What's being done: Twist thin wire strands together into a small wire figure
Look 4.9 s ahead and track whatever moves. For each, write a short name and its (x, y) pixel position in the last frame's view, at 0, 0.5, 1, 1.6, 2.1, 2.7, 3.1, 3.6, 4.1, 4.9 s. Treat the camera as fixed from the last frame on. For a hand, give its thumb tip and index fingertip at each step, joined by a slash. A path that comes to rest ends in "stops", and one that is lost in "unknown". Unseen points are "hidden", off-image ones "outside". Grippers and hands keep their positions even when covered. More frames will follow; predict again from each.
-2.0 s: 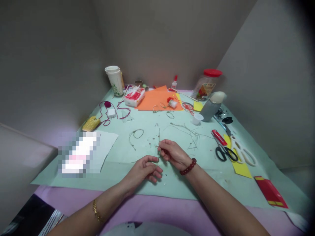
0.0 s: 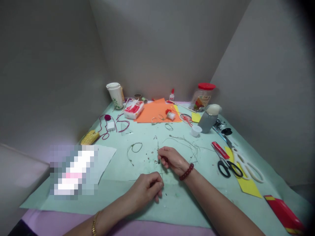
thin green wire strands with beads: (158, 155) (159, 157) (158, 156) (157, 162) (157, 163) (158, 162) (159, 158) stops
left hand: (164, 183)/(162, 189) (162, 183)/(162, 190) (160, 145)/(160, 150) stops
right hand: (158, 153)/(160, 155) (158, 165)/(161, 167) (159, 167)/(161, 169) (176, 168)/(173, 171) (167, 176)/(166, 182) (184, 160)/(186, 165) (181, 143)/(180, 141) (166, 136)/(165, 137) (160, 159)/(158, 163) (168, 169)/(162, 171)

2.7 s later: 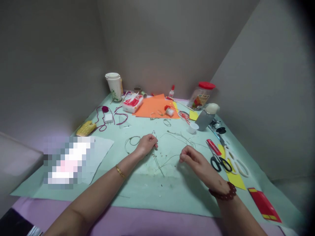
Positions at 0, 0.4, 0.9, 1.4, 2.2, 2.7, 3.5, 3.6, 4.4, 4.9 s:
thin green wire strands with beads: (156, 156) (158, 152) (158, 151) (157, 149) (158, 151) (158, 151) (158, 149) (159, 149) (159, 149) (157, 151)
right hand: (182, 155)/(184, 159) (181, 139)/(179, 137) (166, 131)/(165, 132) (159, 153)/(156, 156) (165, 163)/(160, 164) (165, 150)/(164, 154) (163, 151)/(165, 156) (163, 150)/(166, 155) (166, 154)/(169, 158) (163, 168)/(165, 171)

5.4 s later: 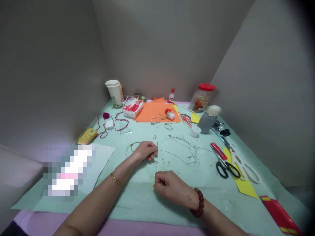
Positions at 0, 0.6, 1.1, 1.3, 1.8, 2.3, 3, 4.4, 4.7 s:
thin green wire strands with beads: (157, 158) (158, 156) (157, 156) (158, 151) (158, 150) (158, 151) (158, 154) stops
right hand: (161, 187)/(163, 189) (154, 184)/(155, 186) (160, 168)/(158, 174) (162, 146)/(160, 150) (161, 147)/(160, 152) (159, 149)/(161, 154) (158, 155)/(162, 160) (165, 153)/(167, 165) (159, 158)/(162, 170)

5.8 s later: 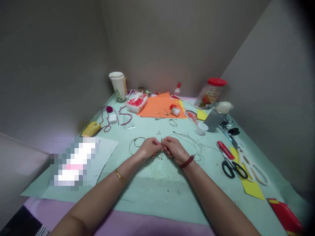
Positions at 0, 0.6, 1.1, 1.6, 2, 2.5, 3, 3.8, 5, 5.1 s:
left hand: (162, 148)/(160, 147) (163, 148)/(160, 147) (164, 148)/(160, 147) (164, 147)/(160, 147) (164, 148)/(160, 147) (164, 148)/(161, 147) (164, 147)/(160, 147) (166, 148)/(160, 147) (164, 153)/(161, 152) (165, 156)/(161, 155)
right hand: (163, 144)/(165, 145) (164, 146)/(165, 151) (165, 150)/(168, 153) (171, 144)/(173, 148) (165, 149)/(167, 152) (162, 153)/(165, 152) (163, 152)/(163, 152) (166, 145)/(168, 147) stops

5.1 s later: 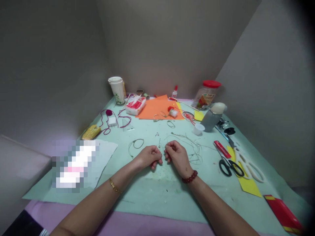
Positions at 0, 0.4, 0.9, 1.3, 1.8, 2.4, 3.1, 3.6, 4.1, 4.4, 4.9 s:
right hand: (166, 146)/(167, 148) (165, 150)/(165, 154) (165, 157)/(163, 161) (165, 163)/(162, 169) (164, 173)/(162, 181) (161, 176)/(160, 185) (164, 137)/(163, 140) (162, 138)/(161, 141) (168, 154)/(170, 160) (166, 158)/(168, 164) (163, 161)/(164, 161)

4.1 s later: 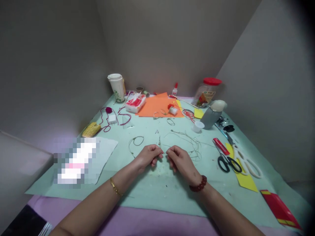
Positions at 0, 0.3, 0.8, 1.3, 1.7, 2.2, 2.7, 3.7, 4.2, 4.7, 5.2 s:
right hand: (168, 151)/(169, 157) (166, 155)/(167, 160) (163, 157)/(164, 158) (161, 160)/(162, 164) (166, 151)/(168, 157) (159, 133)/(160, 135) (159, 139)/(159, 140) (158, 135)/(159, 137) (165, 133)/(163, 135) (161, 132)/(160, 135) (163, 153)/(164, 161)

